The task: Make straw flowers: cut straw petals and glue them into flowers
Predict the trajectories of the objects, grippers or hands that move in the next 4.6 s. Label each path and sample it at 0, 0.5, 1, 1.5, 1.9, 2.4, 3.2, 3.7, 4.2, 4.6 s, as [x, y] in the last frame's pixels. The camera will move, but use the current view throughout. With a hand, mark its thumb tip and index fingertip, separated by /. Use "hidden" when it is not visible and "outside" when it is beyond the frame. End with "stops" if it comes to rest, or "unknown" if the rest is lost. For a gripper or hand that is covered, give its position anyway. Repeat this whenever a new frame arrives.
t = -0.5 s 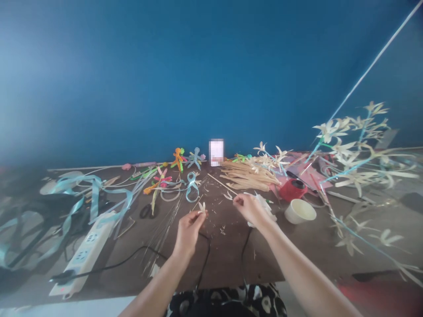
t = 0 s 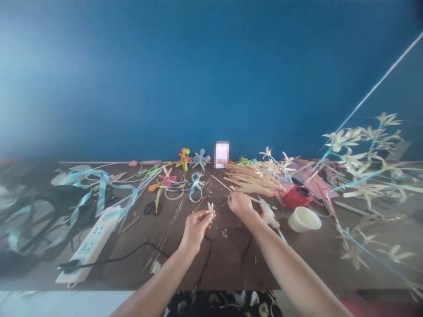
small partly assembled straw flower: [211, 209] [218, 206] [219, 208] [220, 209] [220, 209] [222, 209] [222, 210] [223, 211] [222, 209] [238, 218]
small pale straw petal: [229, 198] [227, 206] [224, 208] [226, 207] [225, 208] [226, 208] [226, 209] [227, 210] hidden hidden
left hand: [212, 215]/[215, 212] [220, 212]/[222, 211] [221, 213]/[224, 209] [221, 214]/[223, 210] [222, 215]/[224, 209] [222, 216]/[226, 211] [223, 216]/[227, 216] [224, 218]/[227, 216] [223, 215]/[224, 216] [240, 223]/[242, 222]
right hand: [231, 199]/[231, 200] [230, 206]/[228, 209] [228, 211]/[226, 211] [228, 212]/[226, 212] [227, 214]/[224, 214] [229, 214]/[224, 214] [230, 214]/[226, 215] [231, 215]/[227, 215] [251, 228]/[249, 226] [277, 236]/[277, 227]

